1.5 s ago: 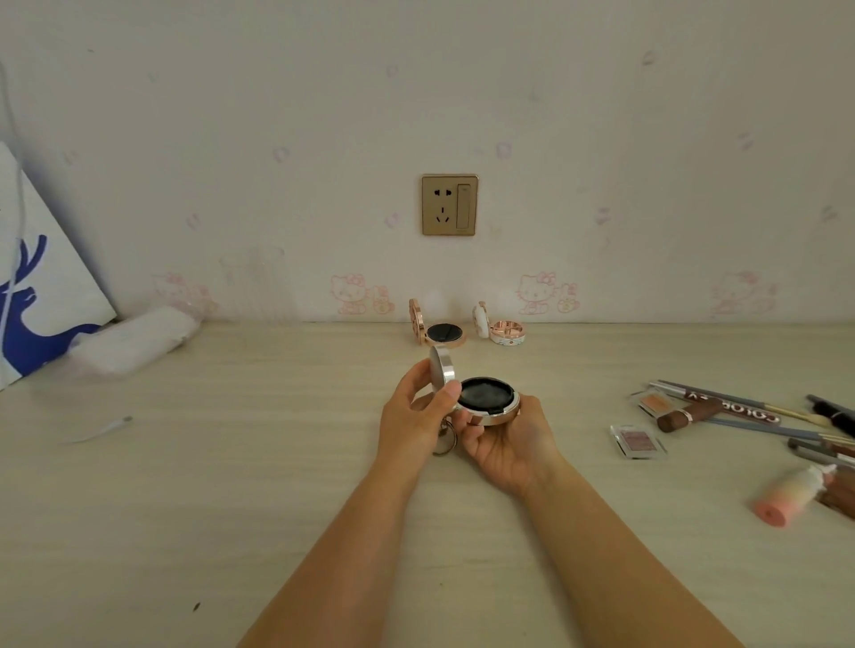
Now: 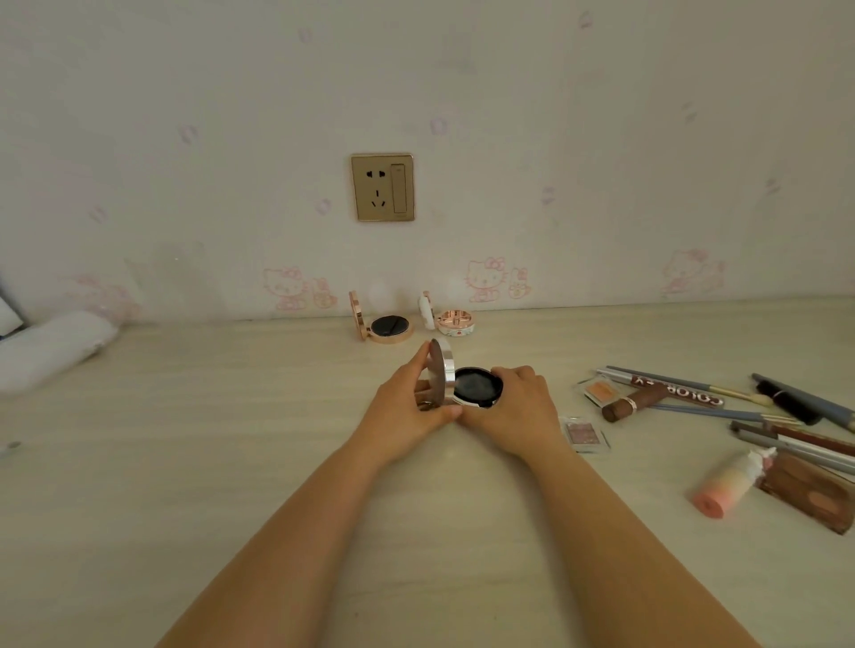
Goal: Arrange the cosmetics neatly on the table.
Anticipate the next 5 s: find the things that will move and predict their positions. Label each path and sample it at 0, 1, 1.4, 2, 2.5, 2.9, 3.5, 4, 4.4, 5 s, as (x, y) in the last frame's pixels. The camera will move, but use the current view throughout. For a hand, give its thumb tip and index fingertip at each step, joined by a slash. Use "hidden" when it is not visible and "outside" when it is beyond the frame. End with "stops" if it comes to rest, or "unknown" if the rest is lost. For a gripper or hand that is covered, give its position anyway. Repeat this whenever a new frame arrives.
round silver compact with key ring: (468, 386) (489, 359) (498, 333) (506, 319) stops
left hand: (462, 407)/(434, 336) (476, 343)/(448, 331) (482, 317)/(470, 318) (490, 306)/(480, 316) (491, 305)/(478, 314) (492, 311)/(473, 308) (490, 315)/(461, 308) (488, 313)/(455, 306) (487, 332)/(462, 320) (577, 432)/(557, 397)
right hand: (454, 401)/(484, 378) (472, 370)/(515, 355) (484, 347)/(523, 333) (492, 333)/(527, 320) (493, 328)/(525, 315) (498, 328)/(529, 315) (501, 332)/(532, 317) (499, 330)/(530, 311) (516, 335)/(544, 307) (646, 435)/(621, 422)

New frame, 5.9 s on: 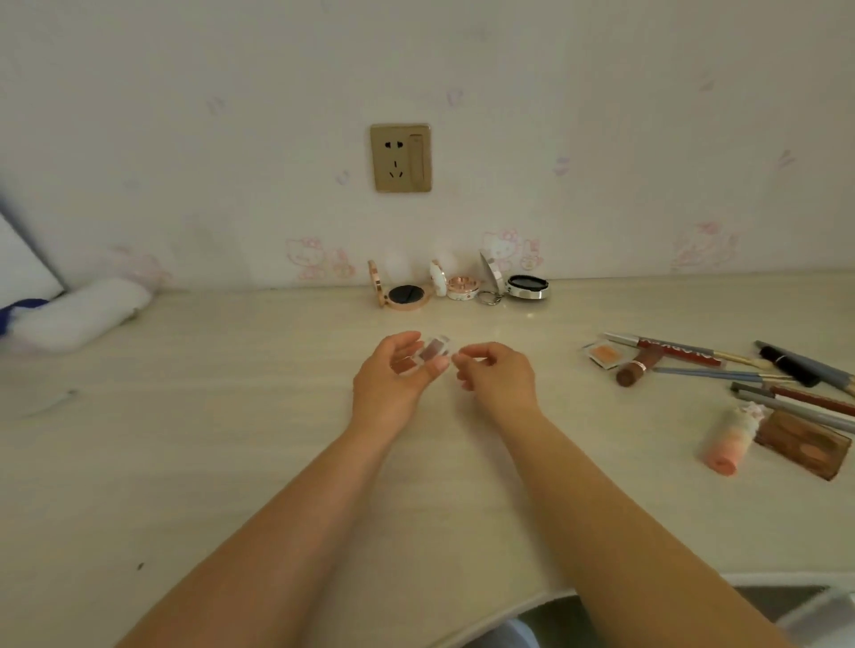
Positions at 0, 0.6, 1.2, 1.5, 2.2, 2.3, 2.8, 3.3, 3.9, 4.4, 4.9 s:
mauve eyeshadow in clear square case: (433, 350) (429, 356) (427, 359) (432, 365) (434, 370) (433, 372) (431, 373) (430, 380) (444, 373) stops
left hand: (448, 356)/(423, 332) (440, 379)/(422, 330) (441, 379)/(428, 336) (448, 391)/(430, 336) (455, 394)/(440, 342) (456, 397)/(441, 343) (452, 396)/(438, 346) (446, 380)/(457, 358) (433, 375)/(457, 356) (430, 373)/(453, 359) (428, 368)/(442, 361)
right hand: (457, 354)/(457, 351) (430, 350)/(414, 363) (425, 373)/(409, 347) (434, 360)/(413, 350) (438, 360)/(420, 367) (438, 362)/(418, 367) (441, 366)/(417, 374) (444, 372)/(416, 380) (447, 374)/(427, 375) (441, 374)/(420, 365) (440, 370)/(442, 335)

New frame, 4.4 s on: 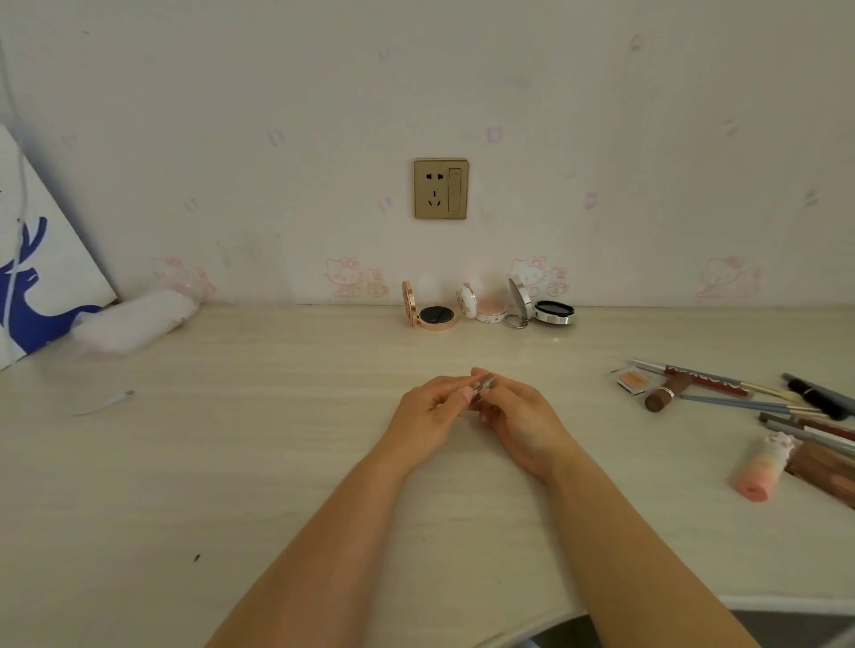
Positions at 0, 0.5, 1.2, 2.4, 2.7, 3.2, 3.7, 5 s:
mauve eyeshadow in clear square case: (480, 389) (477, 385) (465, 394) (463, 387) (474, 385) (457, 388) (441, 373) (436, 349)
left hand: (465, 389)/(488, 377) (464, 384)/(476, 379) (463, 373)/(471, 392) (478, 403)/(461, 357) (474, 398)/(456, 359) (440, 393)/(434, 366) (427, 373)/(420, 349) (460, 370)/(446, 347)
right hand: (475, 390)/(457, 381) (475, 387)/(476, 354) (457, 404)/(450, 366) (481, 376)/(465, 414) (489, 379)/(459, 398) (468, 402)/(461, 370) (445, 375)/(446, 353) (504, 386)/(504, 377)

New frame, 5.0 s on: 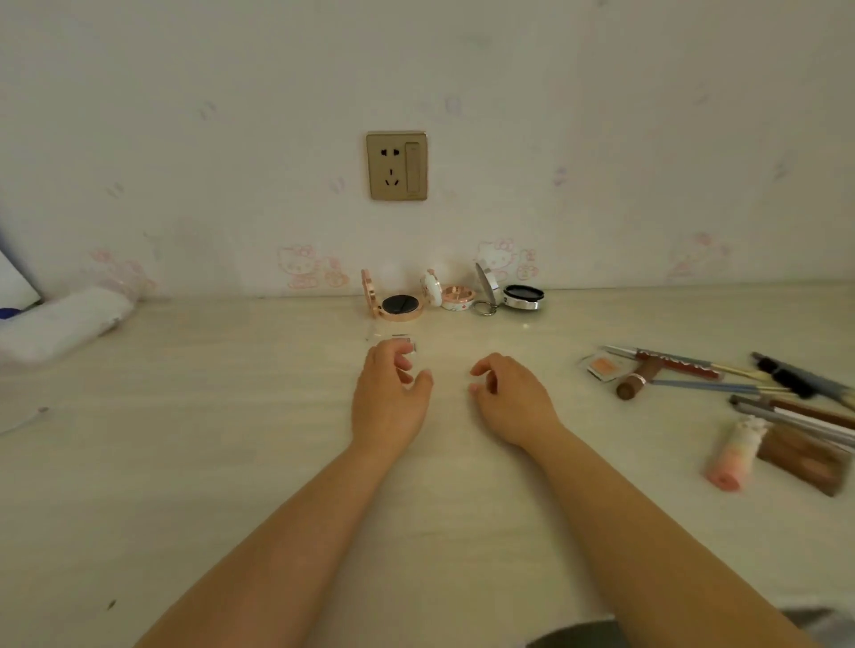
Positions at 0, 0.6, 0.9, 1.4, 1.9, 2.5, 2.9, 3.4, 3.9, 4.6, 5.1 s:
orange eyeshadow in clear square case: (603, 366) (603, 366) (602, 365) (487, 374) (430, 356) (433, 364) (416, 357) (427, 356) (422, 367) (430, 366) (433, 368)
left hand: (422, 365)/(406, 341) (611, 367)/(570, 347) (614, 368)/(591, 347) (506, 388)/(487, 352) (447, 372)/(435, 335) (456, 374)/(442, 346) (426, 350)/(420, 334) (435, 361)/(417, 321) (452, 377)/(426, 340) (453, 380)/(432, 346) (446, 371)/(424, 339)
right hand: (471, 380)/(471, 370) (622, 396)/(616, 381) (626, 405)/(614, 381) (536, 363)/(523, 372) (442, 342)/(419, 353) (442, 355)/(426, 353) (436, 367)/(413, 352) (445, 360)/(428, 374) (445, 351)/(422, 376) (436, 358)/(411, 365) (443, 364)/(415, 368)

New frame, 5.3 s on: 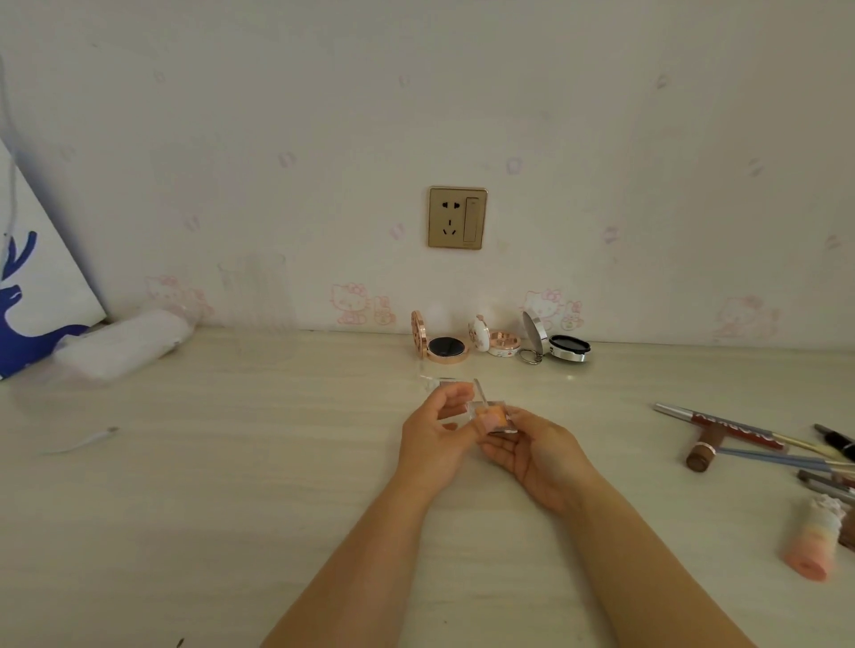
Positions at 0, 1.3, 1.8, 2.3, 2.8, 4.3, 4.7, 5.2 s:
orange eyeshadow in clear square case: (492, 415) (515, 392) stops
brown and rose-gold lipstick: (700, 457) (700, 457) (700, 457) (700, 457) (700, 457) (692, 443) (611, 459) (619, 470)
brown lipstick cap: (712, 436) (712, 436) (712, 436) (712, 436) (712, 436) (717, 424) (633, 432) (652, 440)
left hand: (501, 413)/(479, 383) (498, 395)/(481, 365) (498, 402)/(477, 365) (486, 391)/(466, 358) (638, 467)/(642, 443) (701, 434)/(685, 434) (620, 441)/(613, 453) (637, 450)/(626, 464)
right hand: (500, 415)/(478, 405) (520, 393)/(524, 377) (521, 389)/(524, 371) (547, 411)/(539, 397) (668, 487)/(640, 474) (805, 433)/(781, 417) (626, 423)/(603, 433) (637, 431)/(623, 447)

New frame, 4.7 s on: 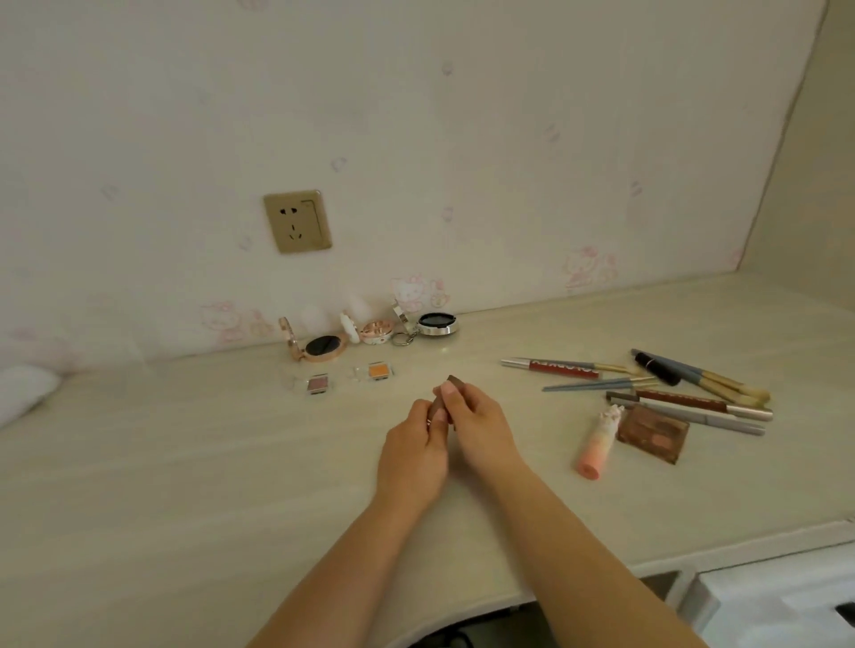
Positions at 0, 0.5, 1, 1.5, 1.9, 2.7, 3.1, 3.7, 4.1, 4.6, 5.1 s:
brown and rose-gold lipstick: (433, 418) (439, 425) (472, 359) (497, 313) (488, 309) stops
brown lipstick cap: (448, 390) (461, 394) (489, 329) (542, 284) (526, 311) (507, 303) stops
brown rectangular eyeshadow palette: (653, 433) (653, 433) (653, 433) (653, 433) (653, 433) (653, 433) (653, 433) (653, 433) (666, 433) (598, 369) (390, 402)
left hand: (440, 400)/(444, 411) (452, 405)/(452, 419) (477, 348)/(484, 361) (502, 317)/(500, 315) (500, 317)/(491, 321) (498, 322)/(468, 305) (528, 343)/(531, 343) (647, 401)/(641, 389) (657, 410)/(636, 397) (631, 385)/(602, 353) (423, 420)/(390, 372)
right hand: (445, 383)/(431, 396) (457, 389)/(444, 405) (486, 321)/(476, 336) (536, 284)/(534, 288) (523, 317)/(531, 316) (510, 313)/(524, 303) (581, 314)/(570, 313) (658, 421)/(663, 403) (650, 440)/(674, 408) (583, 404)/(594, 349) (402, 387)/(380, 395)

